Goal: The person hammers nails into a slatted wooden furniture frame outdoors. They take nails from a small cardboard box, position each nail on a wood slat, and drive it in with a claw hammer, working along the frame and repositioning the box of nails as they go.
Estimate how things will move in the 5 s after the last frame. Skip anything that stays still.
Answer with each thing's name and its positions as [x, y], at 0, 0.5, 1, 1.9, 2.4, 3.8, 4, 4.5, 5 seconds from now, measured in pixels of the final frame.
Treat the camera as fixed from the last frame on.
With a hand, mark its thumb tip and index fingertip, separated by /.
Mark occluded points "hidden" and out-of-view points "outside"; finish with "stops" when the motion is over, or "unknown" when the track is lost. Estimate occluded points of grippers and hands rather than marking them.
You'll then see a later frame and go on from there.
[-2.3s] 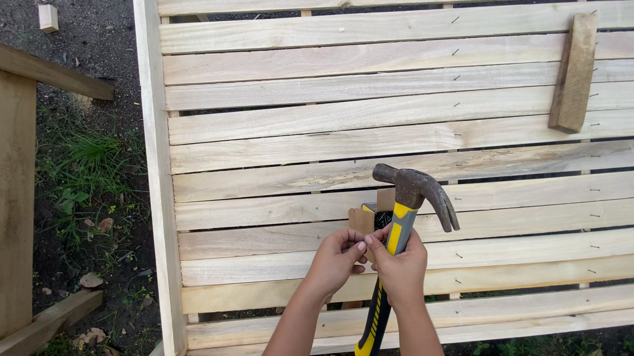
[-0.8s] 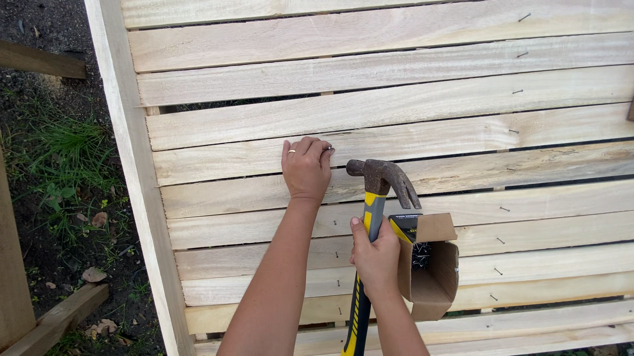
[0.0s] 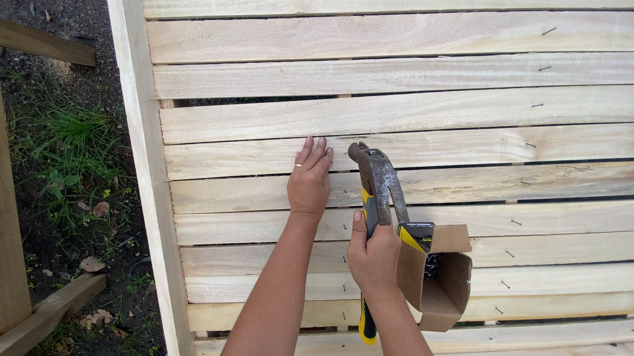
claw hammer with yellow and black handle: [372, 208] [370, 194] [418, 231] outside outside hidden hidden hidden hidden
small cardboard box of nails: [434, 273] [434, 273] [434, 273] outside outside outside outside outside outside
left hand: [330, 151]/[336, 139] [324, 153]/[339, 140] [355, 189]/[351, 176] outside outside outside outside outside outside
right hand: [355, 201]/[361, 206] [350, 189]/[360, 196] [401, 226]/[396, 242] outside outside unknown

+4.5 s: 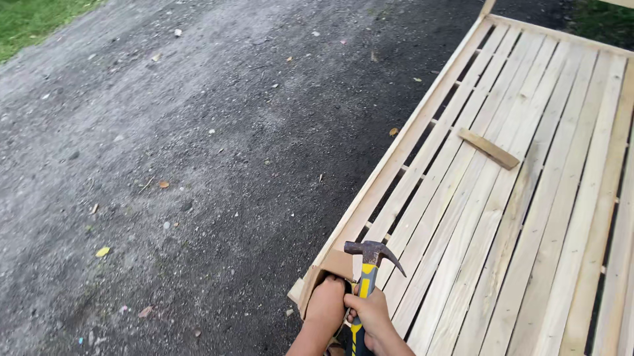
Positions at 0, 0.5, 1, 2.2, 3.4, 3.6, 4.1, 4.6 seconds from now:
claw hammer with yellow and black handle: [366, 285] [348, 224] [324, 187] [351, 260] [327, 239] [327, 239] [330, 222] [333, 187]
small cardboard box of nails: [331, 283] [320, 218] [313, 178] [372, 268] [356, 291] stops
left hand: [338, 295]/[339, 289] [326, 231]/[329, 220] [310, 193]/[314, 192] [377, 255]/[382, 253] [378, 251]/[376, 258] [379, 250]/[377, 258] [380, 253]/[379, 258] [369, 245]/[374, 252]
right hand: [343, 299]/[351, 293] [323, 222]/[333, 224] [309, 174]/[313, 175] [370, 270]/[365, 271] [334, 249]/[328, 246] [334, 248]/[329, 246] [334, 231]/[330, 230] [332, 195]/[331, 193]

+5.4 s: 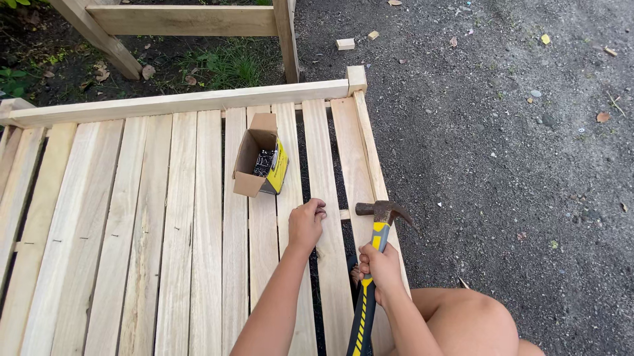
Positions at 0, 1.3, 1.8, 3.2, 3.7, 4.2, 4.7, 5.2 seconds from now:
claw hammer with yellow and black handle: [375, 253] [359, 239] [358, 220] [368, 210] [356, 213] [361, 203] [362, 210] [358, 187]
left hand: [323, 210]/[324, 202] [326, 214]/[323, 192] [330, 213]/[324, 191] [328, 227]/[304, 208] [325, 240]/[307, 221] [321, 239]/[304, 219] [327, 238]/[307, 219] [331, 234]/[308, 216]
right hand: [362, 248]/[366, 249] [347, 229]/[350, 236] [344, 215]/[354, 217] [360, 217]/[373, 221] [347, 218]/[362, 224] [353, 202]/[364, 215] [357, 216]/[367, 222] [344, 190]/[356, 200]

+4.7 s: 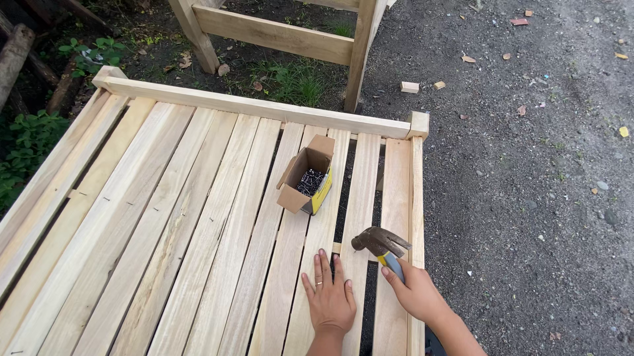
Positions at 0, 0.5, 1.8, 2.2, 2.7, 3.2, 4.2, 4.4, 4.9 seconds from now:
claw hammer with yellow and black handle: [392, 266] [396, 243] [377, 283] [364, 291] [356, 293] [359, 292] [356, 275] [353, 282] [345, 279]
small dark nail: hidden hidden [329, 219] [342, 296] [325, 290] [316, 245] stops
left hand: [348, 283]/[334, 257] [353, 280]/[334, 254] [325, 217]/[318, 221] [338, 295]/[337, 296] [320, 280]/[323, 285] [316, 243]/[315, 243] [325, 244]/[322, 246] [326, 247]/[322, 248] [325, 244]/[322, 242]
right hand: [385, 271]/[394, 280] [381, 242]/[390, 255] [362, 274]/[366, 274] [347, 293]/[353, 283] [333, 292]/[346, 284] [337, 290]/[349, 283] [333, 293]/[339, 286] [347, 303]/[347, 317] [345, 298]/[350, 319]

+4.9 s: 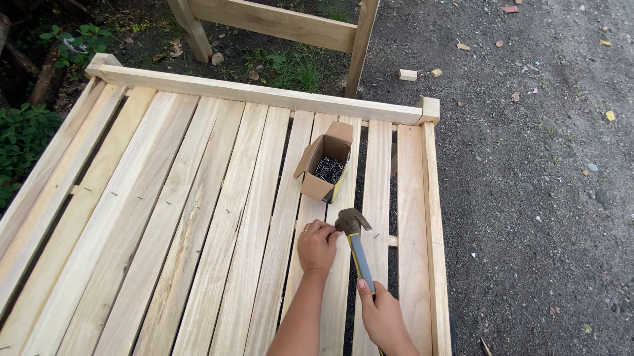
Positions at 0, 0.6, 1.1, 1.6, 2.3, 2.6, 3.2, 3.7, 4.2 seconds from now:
claw hammer with yellow and black handle: [362, 263] [362, 265] [360, 257] [403, 266] [383, 246] [379, 246] [401, 257] [373, 259] [350, 258]
small cardboard box of nails: [326, 165] [326, 165] [326, 165] [326, 165] [342, 182] [342, 184] [349, 179] stops
left hand: [339, 230]/[336, 228] [329, 256]/[309, 234] [327, 249]/[305, 227] [333, 181]/[338, 178] [343, 175]/[347, 177] [345, 176]/[350, 178] [302, 227]/[297, 228] [303, 223]/[300, 225] [309, 229]/[308, 228]
right hand: [364, 281]/[368, 301] [359, 284]/[364, 298] [360, 275]/[360, 296] [382, 281]/[380, 276] [366, 231]/[366, 237] [357, 232]/[362, 238] [393, 258]/[385, 249] [358, 259]/[361, 260] [341, 260]/[348, 264]

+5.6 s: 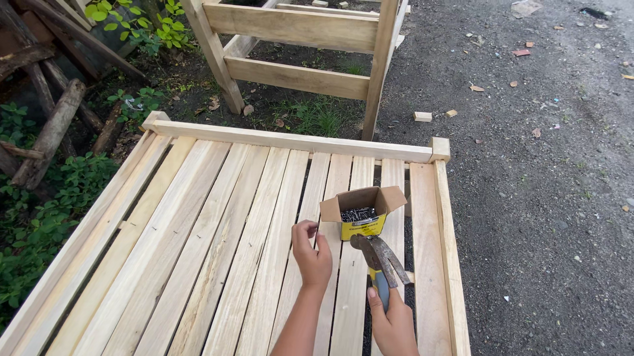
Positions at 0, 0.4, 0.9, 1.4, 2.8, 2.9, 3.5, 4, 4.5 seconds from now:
claw hammer with yellow and black handle: [380, 287] [404, 285] [392, 288] [373, 295] [343, 276] [338, 275] [323, 273] [356, 268] [406, 293]
left hand: [318, 232]/[316, 225] [361, 210]/[363, 212] [359, 206]/[368, 205] [290, 286]/[295, 271] [303, 258]/[302, 256] [304, 257]/[302, 256] [290, 259]/[288, 247] [281, 257]/[278, 246] [360, 212]/[364, 209]
right hand: [372, 288]/[377, 283] [396, 284]/[391, 296] [383, 287]/[380, 293] [364, 293]/[363, 299] [334, 279]/[341, 287] [328, 280]/[337, 283] [314, 273]/[326, 278] [348, 274]/[350, 280] [400, 290]/[395, 305]

